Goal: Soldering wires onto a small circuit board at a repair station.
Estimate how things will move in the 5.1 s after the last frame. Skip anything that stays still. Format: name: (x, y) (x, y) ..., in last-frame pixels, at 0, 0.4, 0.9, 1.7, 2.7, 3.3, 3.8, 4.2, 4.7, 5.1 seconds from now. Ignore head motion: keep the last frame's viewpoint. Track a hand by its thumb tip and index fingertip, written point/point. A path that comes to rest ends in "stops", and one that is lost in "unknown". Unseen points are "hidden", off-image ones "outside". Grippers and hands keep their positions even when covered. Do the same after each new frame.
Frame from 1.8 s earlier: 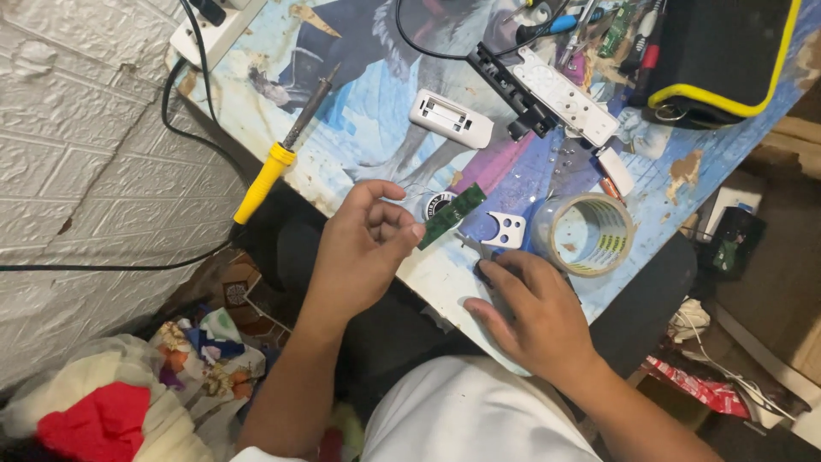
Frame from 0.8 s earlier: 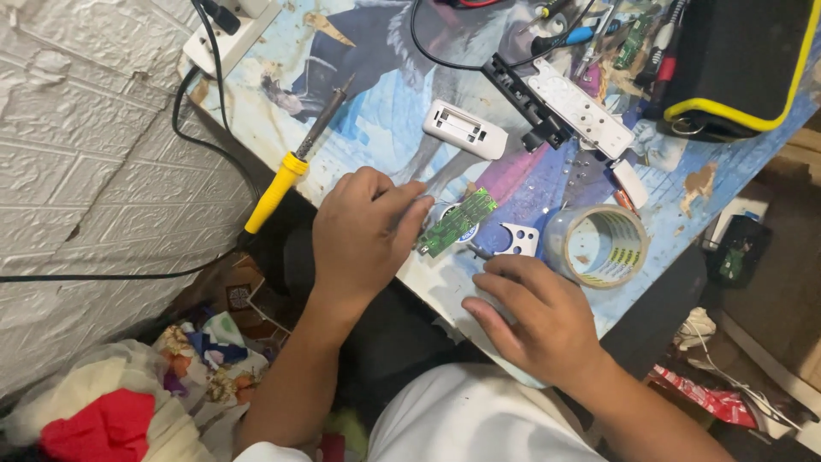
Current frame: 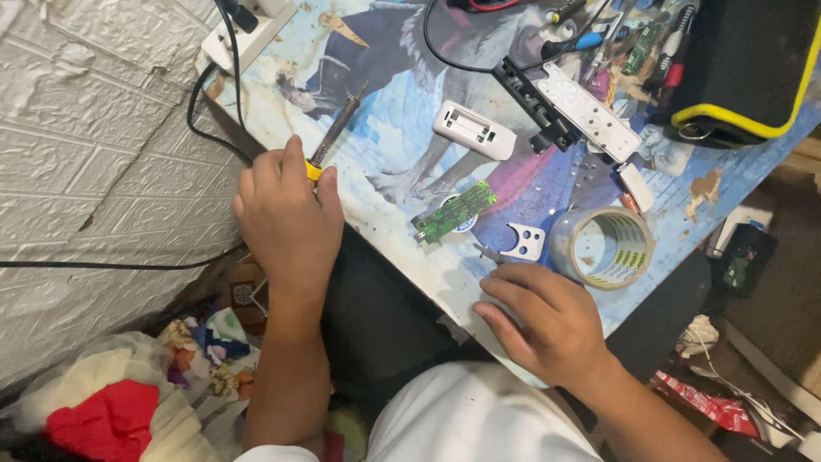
yellow-handled soldering iron: (312, 168) (357, 226) (516, 282) (628, 274) (579, 264) (567, 255) stops
left hand: (328, 173)/(295, 141) (372, 232)/(307, 171) (494, 277)/(470, 219) (430, 184)/(430, 159) (432, 188)/(434, 194) (435, 188)/(438, 192) stops
right hand: (481, 308)/(486, 287) (476, 301)/(448, 286) (477, 309)/(494, 315) (653, 314)/(660, 278) (598, 284)/(596, 264) (582, 270)/(583, 255) (581, 268)/(580, 253) (581, 269)/(580, 254) (583, 267)/(584, 252) (578, 269)/(577, 254)

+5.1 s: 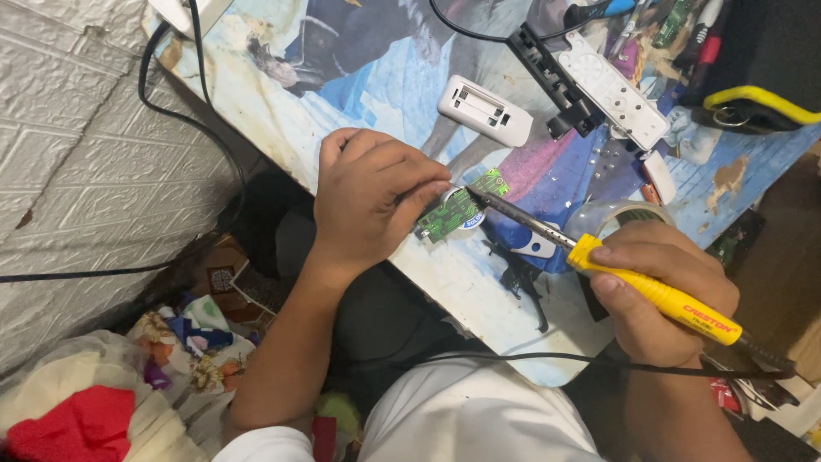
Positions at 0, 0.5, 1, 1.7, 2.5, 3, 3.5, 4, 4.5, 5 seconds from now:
yellow-handled soldering iron: (586, 254) (587, 253) (588, 254) (597, 258) (599, 262) (593, 259) (593, 259) (588, 259) (589, 257) (606, 259)
left hand: (446, 179)/(448, 178) (446, 178)/(447, 179) (446, 179)/(445, 179) (425, 184)/(436, 177) (462, 224)/(449, 208) stops
right hand: (602, 273)/(601, 255) (603, 272)/(600, 254) (603, 274)/(600, 255) (612, 277)/(609, 258) (614, 282)/(618, 259) (606, 277)/(610, 254) (605, 277)/(611, 255) (601, 277)/(603, 256) (604, 275)/(606, 254) (620, 276)/(626, 255)

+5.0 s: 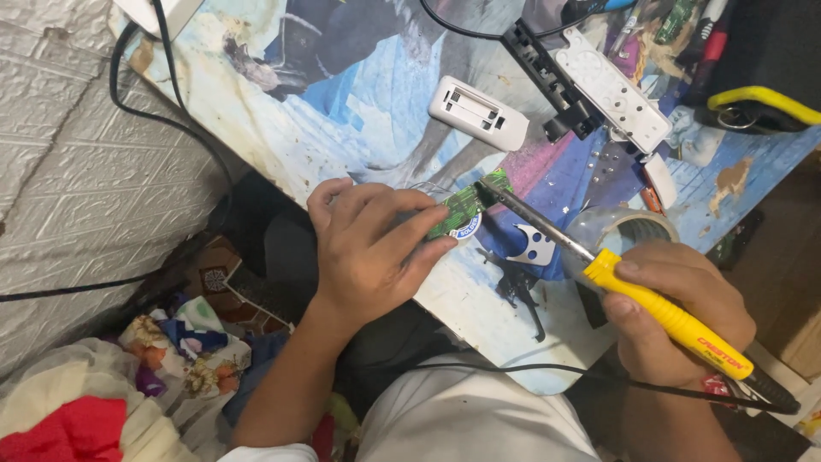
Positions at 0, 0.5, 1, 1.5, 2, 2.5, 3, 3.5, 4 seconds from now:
small green circuit board: (466, 204) (466, 202) (466, 203) (469, 209) (459, 214) (453, 215) stops
yellow-handled soldering iron: (604, 269) (595, 271) (586, 272) (619, 269) (627, 276) (762, 285) (728, 280) (643, 319) (628, 306)
left hand: (457, 235)/(443, 220) (458, 235)/(442, 219) (458, 233)/(442, 218) (452, 231)/(441, 220) (436, 227)/(429, 221) (357, 225)/(361, 212) (334, 264)/(335, 250) (432, 253)/(429, 251) (415, 214)/(416, 195)
right hand: (619, 288)/(625, 266) (610, 290)/(613, 272) (603, 292)/(603, 272) (630, 287)/(642, 267) (640, 297)/(652, 273) (741, 293)/(720, 300) (709, 324)/(733, 298) (647, 372)/(646, 337) (658, 346)/(658, 306)

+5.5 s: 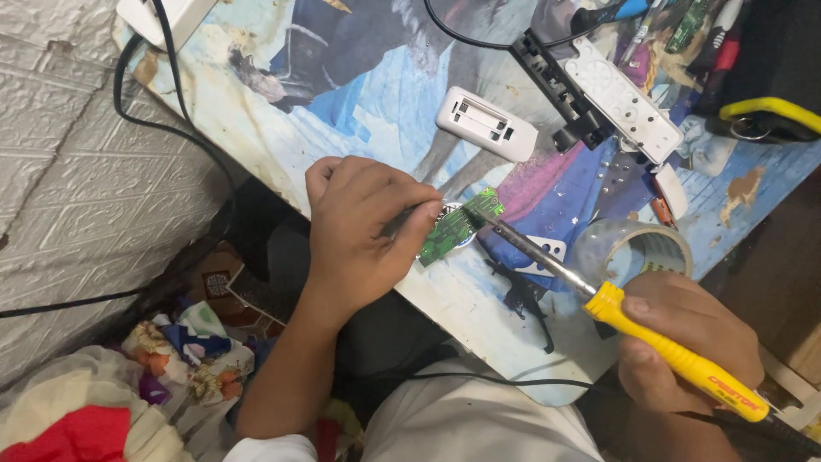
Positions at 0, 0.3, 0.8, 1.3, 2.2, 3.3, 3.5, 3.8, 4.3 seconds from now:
yellow-handled soldering iron: (607, 303) (588, 298) (585, 296) (584, 296) (591, 294) (588, 294) (586, 295) (589, 303) (583, 301)
right hand: (636, 336)/(632, 299) (612, 334)/(609, 298) (614, 331)/(608, 299) (611, 329)/(608, 297) (617, 331)/(613, 292) (615, 330)/(610, 295) (612, 329)/(606, 297) (612, 339)/(602, 312) (607, 339)/(594, 317)

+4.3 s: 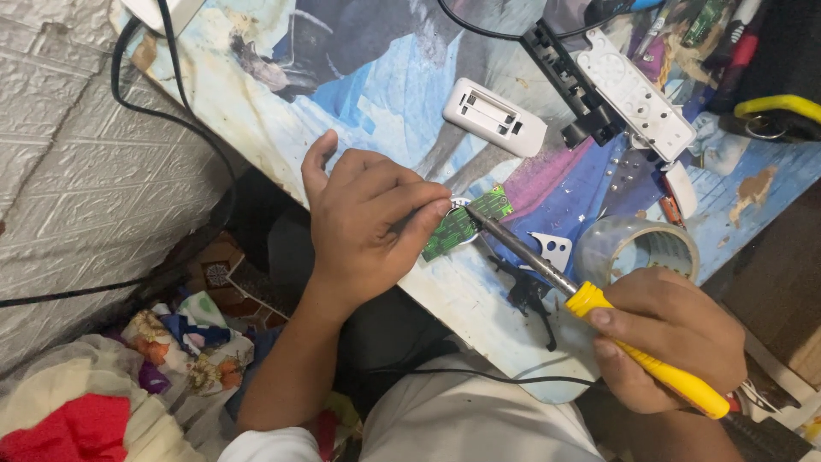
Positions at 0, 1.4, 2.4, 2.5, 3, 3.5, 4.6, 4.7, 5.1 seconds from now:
yellow-handled soldering iron: (588, 302) (587, 302) (592, 301) (600, 298) (609, 303) (752, 307) (783, 229) (782, 246) (688, 339)
left hand: (445, 200)/(444, 206) (447, 200)/(448, 202) (439, 197)/(441, 204) (429, 187)/(432, 196) (415, 195)/(420, 177) (322, 238)/(326, 226) (328, 207)/(357, 217) (447, 169)/(431, 185) (488, 103)/(484, 113)
right hand: (611, 340)/(598, 318) (606, 338)/(595, 318) (614, 340)/(601, 317) (616, 340)/(609, 314) (626, 347)/(618, 318) (748, 351)/(697, 299) (702, 284)/(735, 245) (717, 310)/(742, 258) (652, 369)/(671, 362)

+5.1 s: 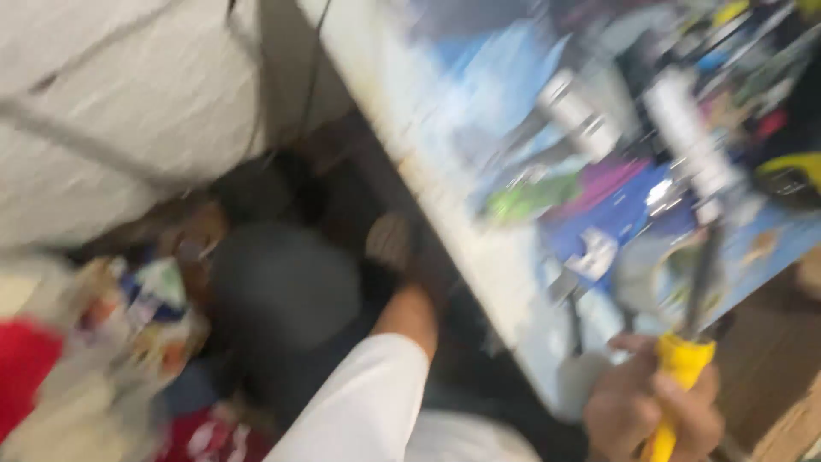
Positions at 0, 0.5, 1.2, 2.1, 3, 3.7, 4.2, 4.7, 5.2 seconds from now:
yellow-handled soldering iron: (685, 357) (610, 369) (632, 349) outside outside outside outside outside outside
left hand: (489, 167)/(485, 176) (471, 160)/(475, 170) (425, 226)/(434, 231) outside outside outside/(344, 448) outside outside outside
right hand: (657, 388)/(673, 380) (592, 396)/(571, 373) (602, 408)/(608, 379) outside outside outside outside outside outside

